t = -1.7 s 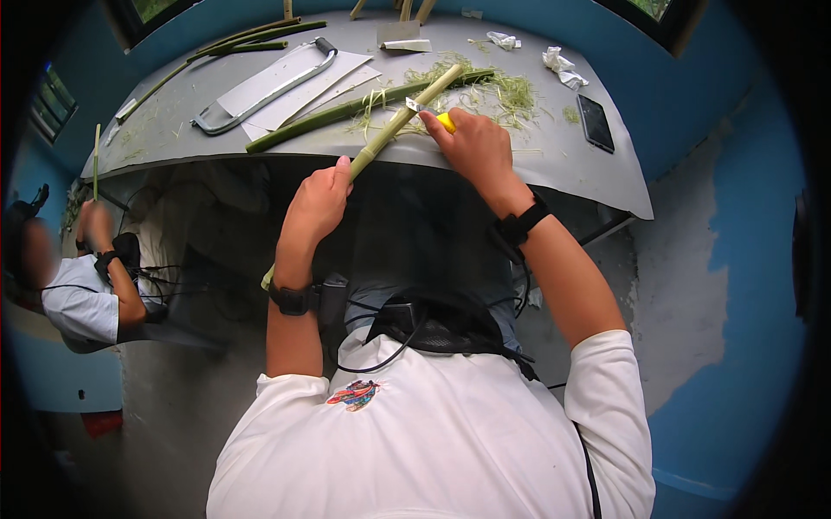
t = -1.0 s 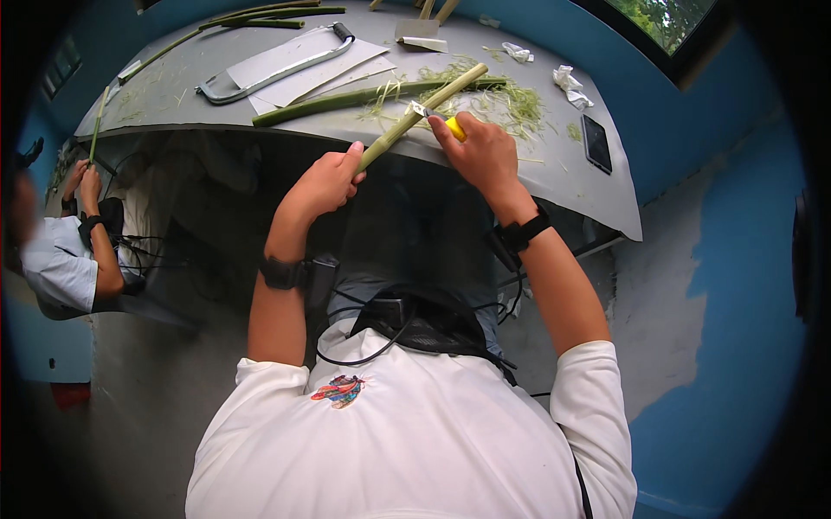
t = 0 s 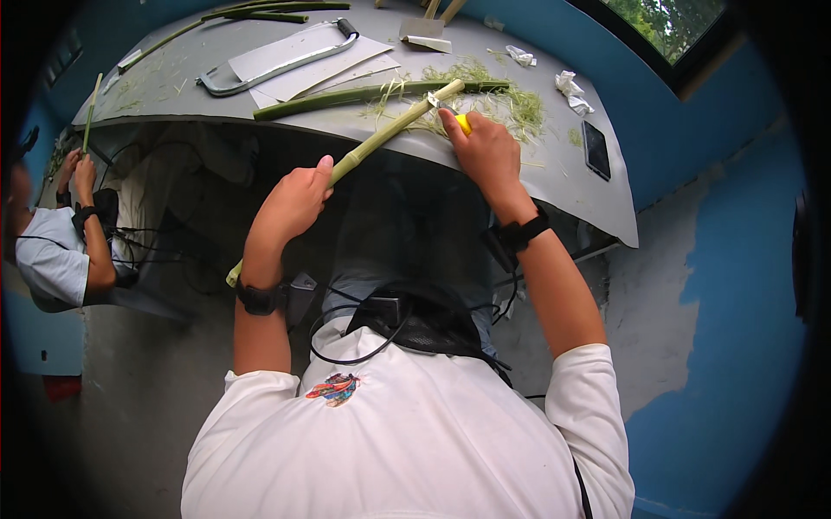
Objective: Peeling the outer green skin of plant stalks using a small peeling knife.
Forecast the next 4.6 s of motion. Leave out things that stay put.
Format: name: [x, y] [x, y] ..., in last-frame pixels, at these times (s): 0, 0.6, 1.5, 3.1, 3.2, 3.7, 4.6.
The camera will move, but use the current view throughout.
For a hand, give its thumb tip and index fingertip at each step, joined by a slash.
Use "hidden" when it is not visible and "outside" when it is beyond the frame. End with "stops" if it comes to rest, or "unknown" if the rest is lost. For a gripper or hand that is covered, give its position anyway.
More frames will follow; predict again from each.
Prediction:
pale green partly peeled stalk: [348, 162] [350, 157] [360, 147] [343, 144] [355, 143] [377, 142] [328, 181]
left hand: [332, 158]/[318, 202] [332, 152]/[322, 199] [345, 143]/[333, 186] [332, 156]/[334, 182] [344, 150]/[344, 177] [364, 145]/[345, 175] [313, 180]/[306, 223]

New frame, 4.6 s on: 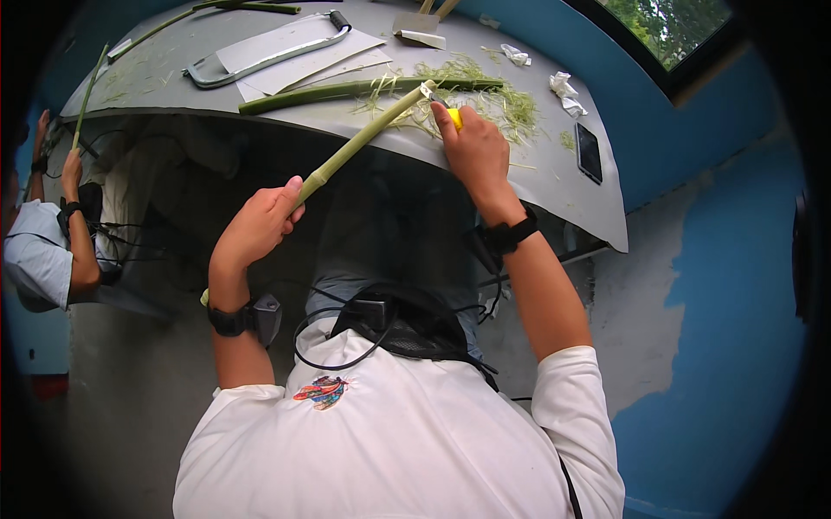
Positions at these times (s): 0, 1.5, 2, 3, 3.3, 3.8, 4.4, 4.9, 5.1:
pale green partly peeled stalk: [316, 180] [368, 133] [343, 155] [363, 143] [340, 161] [369, 138] [376, 132] [349, 157] [341, 164]
small yellow-handled knife: [447, 110] [432, 120] [438, 119] [435, 118] [437, 114] [432, 121] [431, 119] [439, 112] [440, 113]
left hand: [300, 179]/[291, 223] [361, 135]/[341, 165] [331, 160]/[310, 194] [356, 150]/[331, 182] [328, 166]/[309, 202] [358, 139]/[343, 173] [366, 133]/[351, 166] [335, 160]/[319, 197] [326, 165]/[316, 205]
right hand: [433, 110]/[459, 133] [417, 119]/[448, 140] [421, 118]/[453, 140] [419, 117]/[449, 139] [424, 112]/[452, 134] [420, 120]/[448, 141] [416, 121]/[446, 142] [425, 111]/[453, 135] [426, 110]/[454, 137]

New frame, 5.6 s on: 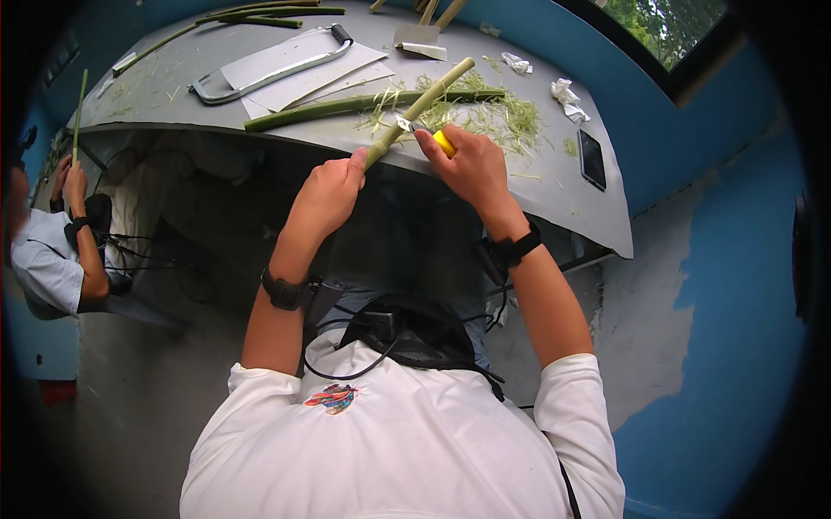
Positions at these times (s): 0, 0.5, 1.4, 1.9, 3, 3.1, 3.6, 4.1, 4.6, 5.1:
pale green partly peeled stalk: [375, 152] [372, 156] [358, 161] [376, 150] [353, 177] [341, 186] [354, 177] [369, 188] [364, 190] [345, 187]
small yellow-handled knife: [434, 135] [430, 134] [435, 131] [430, 133] [448, 117] [450, 120] [450, 120] [476, 115] [463, 116] [474, 113]
left hand: [363, 148]/[351, 189] [361, 151]/[349, 194] [345, 161]/[333, 200] [370, 148]/[357, 180] [337, 179]/[330, 218] [323, 190]/[320, 231] [340, 181]/[330, 215] [354, 190]/[337, 223] [349, 192]/[332, 224] [329, 191]/[317, 225]
right hand: [418, 137]/[449, 156] [416, 135]/[449, 154] [419, 133]/[450, 153] [414, 138]/[447, 156] [430, 122]/[457, 143] [438, 117]/[463, 139] [428, 126]/[460, 140] [467, 126]/[479, 126] [462, 127]/[471, 122] [477, 125]/[486, 95]

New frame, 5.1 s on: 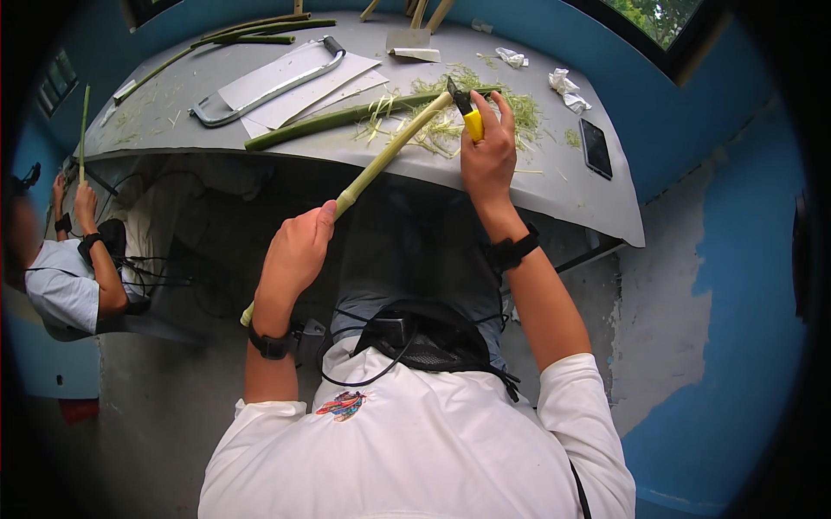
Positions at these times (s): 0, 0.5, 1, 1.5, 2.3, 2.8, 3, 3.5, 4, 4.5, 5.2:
pale green partly peeled stalk: [345, 199] [349, 201] [351, 201] [353, 201] [362, 160] [366, 163] [365, 163] [323, 206] [364, 160] [363, 163] [336, 197]
small yellow-handled knife: [467, 113] [452, 119] [453, 121] [473, 112] [419, 137] [414, 140] [414, 139] [421, 128] [414, 142] [415, 138] [433, 117]
left hand: [329, 203]/[321, 237] [336, 206]/[322, 237] [337, 206]/[325, 236] [338, 205]/[327, 236] [345, 159]/[347, 199] [354, 159]/[349, 200] [351, 161]/[345, 200] [305, 204]/[307, 247] [352, 164]/[344, 198] [354, 166]/[344, 199] [320, 199]/[317, 241]
right hand: [472, 125]/[478, 93] [451, 131]/[457, 117] [448, 132]/[457, 117] [465, 127]/[474, 112] [408, 147]/[440, 153] [401, 149]/[436, 156] [401, 147]/[435, 155] [409, 133]/[442, 145] [400, 144]/[438, 158] [399, 144]/[438, 156] [415, 123]/[447, 140]

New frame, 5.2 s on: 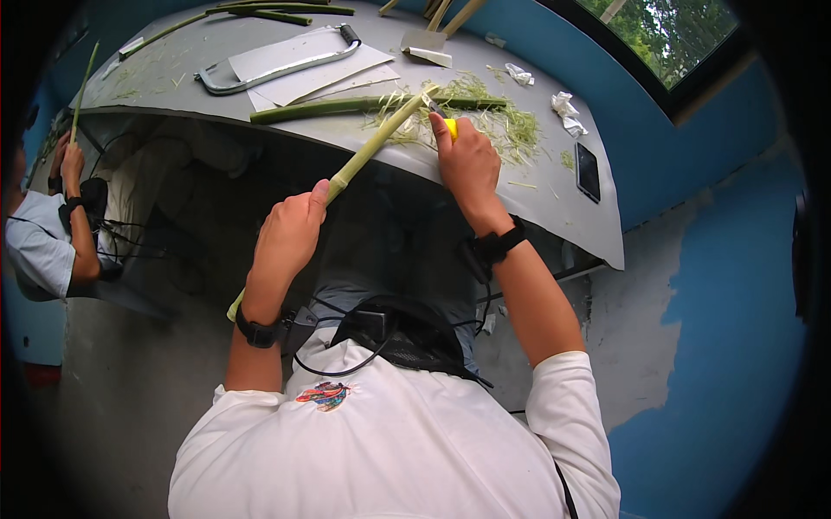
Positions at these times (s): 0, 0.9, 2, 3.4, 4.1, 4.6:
pale green partly peeled stalk: [338, 183] [370, 149] [323, 192] [368, 152] [370, 150] [336, 188]
small yellow-handled knife: [444, 119] [419, 141] [429, 132] [423, 137] [423, 132] [436, 124]
left hand: [323, 182]/[310, 226] [359, 143]/[348, 184] [306, 190]/[303, 235] [357, 148]/[344, 190] [356, 150]/[341, 185] [319, 186]/[309, 232]
right hand: [426, 122]/[452, 144] [405, 144]/[439, 161] [416, 130]/[445, 150] [407, 139]/[441, 159] [405, 133]/[437, 154] [415, 125]/[445, 145]

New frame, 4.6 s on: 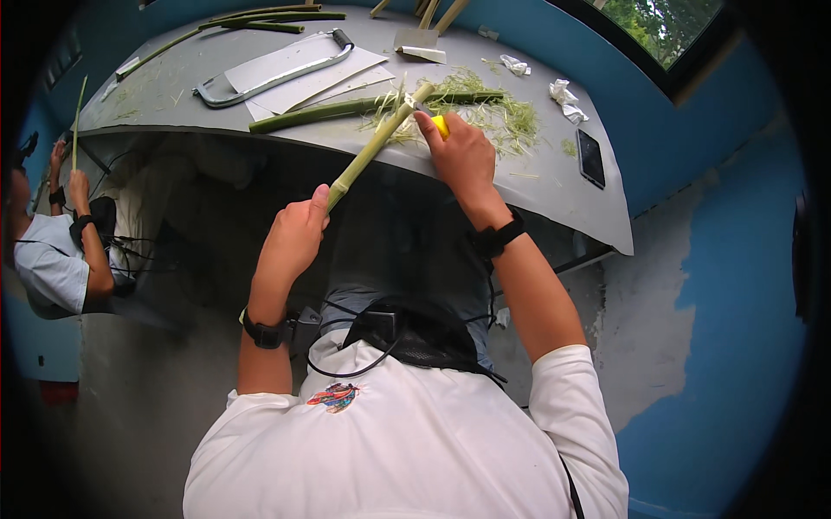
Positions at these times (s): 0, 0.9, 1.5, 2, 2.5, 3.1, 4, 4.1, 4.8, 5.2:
pale green partly peeled stalk: [338, 188] [372, 145] [351, 169] [351, 170] [365, 178] [370, 181] [337, 171] [339, 168] [358, 146] [354, 152]
small yellow-handled knife: [432, 118] [412, 136] [419, 125] [428, 121] [432, 124] [459, 112] [420, 124] [419, 125] [406, 132] [401, 128]
left hand: [321, 188]/[314, 233] [361, 138]/[357, 180] [337, 162]/[336, 211] [338, 168]/[334, 213] [353, 174]/[338, 212] [352, 179]/[338, 219] [324, 168]/[316, 208] [326, 166]/[319, 205] [348, 142]/[343, 186] [344, 142]/[342, 187]
right hand: [411, 121]/[443, 139] [397, 140]/[434, 154] [403, 127]/[438, 143] [408, 130]/[437, 132] [418, 135]/[429, 105] [454, 119]/[466, 110] [406, 128]/[434, 135] [407, 128]/[433, 135] [393, 140]/[426, 145] [390, 140]/[425, 140]

